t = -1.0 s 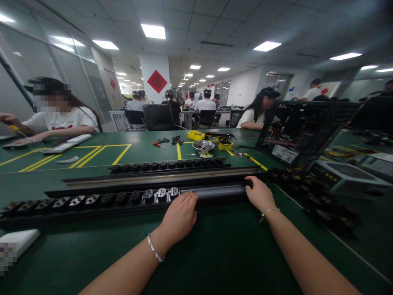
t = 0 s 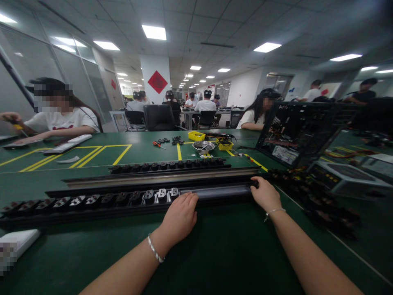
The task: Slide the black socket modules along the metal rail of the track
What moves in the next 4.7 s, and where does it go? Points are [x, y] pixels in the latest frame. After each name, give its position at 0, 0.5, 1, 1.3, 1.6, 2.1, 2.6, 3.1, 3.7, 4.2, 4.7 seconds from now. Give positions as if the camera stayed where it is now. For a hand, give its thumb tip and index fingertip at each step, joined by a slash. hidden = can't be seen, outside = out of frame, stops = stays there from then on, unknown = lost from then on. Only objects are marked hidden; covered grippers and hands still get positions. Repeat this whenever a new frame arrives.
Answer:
black socket module: [255, 184] [259, 184] [262, 184] [263, 184] [266, 183] [269, 184] [272, 184] [275, 184] [294, 188] [293, 191] hidden
left hand: [194, 212]/[199, 198] [194, 211]/[200, 198] [194, 212]/[200, 198] [194, 212]/[199, 198] [194, 212]/[200, 198] [194, 212]/[199, 198] [194, 212]/[199, 198] [194, 212]/[200, 198] [194, 212]/[200, 198] [194, 212]/[200, 198] [192, 202]/[197, 191]
right hand: [253, 186]/[251, 180] [256, 185]/[255, 179] [259, 185]/[258, 179] [260, 185]/[260, 179] [262, 185]/[262, 179] [264, 185]/[266, 179] [266, 185]/[268, 179] [269, 185]/[272, 180] [287, 189]/[288, 187] [288, 193]/[289, 188] [280, 183]/[279, 174]

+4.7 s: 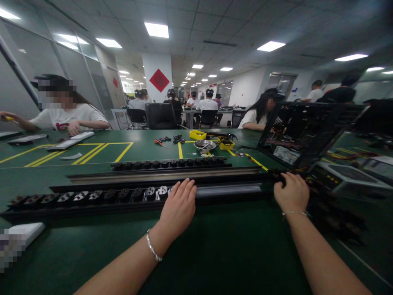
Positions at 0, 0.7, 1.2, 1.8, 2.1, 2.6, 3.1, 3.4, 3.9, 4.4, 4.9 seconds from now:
black socket module: [175, 191] [176, 191] [180, 191] [182, 190] [182, 190] [188, 190] [183, 190] [184, 190] [188, 190] [191, 190] [192, 191]
left hand: [192, 200]/[198, 189] [174, 195]/[179, 185] [178, 195]/[183, 183] [178, 194]/[182, 182] [185, 201]/[188, 188] [186, 208]/[194, 191] [186, 208]/[189, 187] [186, 208]/[190, 187] [185, 207]/[188, 187] [187, 207]/[190, 187] [184, 207]/[188, 191]
right hand: [280, 183]/[280, 174] [238, 186]/[233, 182] [238, 186]/[233, 182] [238, 186]/[233, 182] [238, 186]/[233, 182] [239, 186]/[233, 182] [239, 186]/[233, 182] [239, 186]/[233, 182] [239, 186]/[233, 182] [239, 185]/[233, 182] [217, 196]/[211, 189]

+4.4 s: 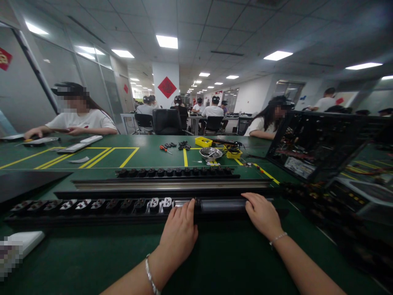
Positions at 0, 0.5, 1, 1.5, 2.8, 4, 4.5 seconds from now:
black socket module: [197, 203] [198, 204] [200, 203] [201, 204] [205, 204] [209, 204] [210, 204]
left hand: [191, 223]/[195, 200] [188, 222]/[193, 204] [191, 223]/[195, 209] stops
right hand: [249, 201]/[242, 196] [225, 212]/[218, 203] [215, 221]/[204, 210] [217, 221]/[205, 210] [221, 219]/[209, 211] [223, 218]/[213, 211] [225, 218]/[214, 211]

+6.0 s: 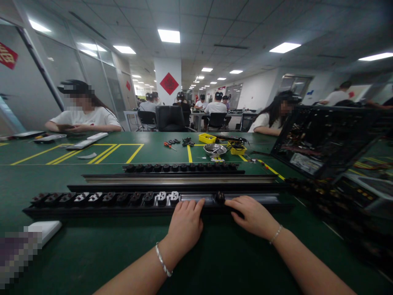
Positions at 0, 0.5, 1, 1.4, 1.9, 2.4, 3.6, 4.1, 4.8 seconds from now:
black socket module: [220, 197] [221, 197] [222, 198] [223, 198] [223, 198] [224, 198] [228, 198] stops
right hand: [234, 213]/[224, 205] [235, 213]/[225, 204] [236, 214]/[226, 204] [238, 214]/[227, 204] [239, 214]/[227, 205] [241, 214]/[229, 204] [241, 212]/[231, 204] stops

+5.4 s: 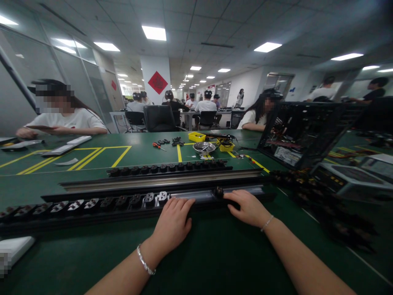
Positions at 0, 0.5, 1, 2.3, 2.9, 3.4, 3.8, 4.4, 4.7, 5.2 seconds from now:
black socket module: [218, 193] [220, 192] [222, 192] [226, 192] [226, 192] [228, 192] stops

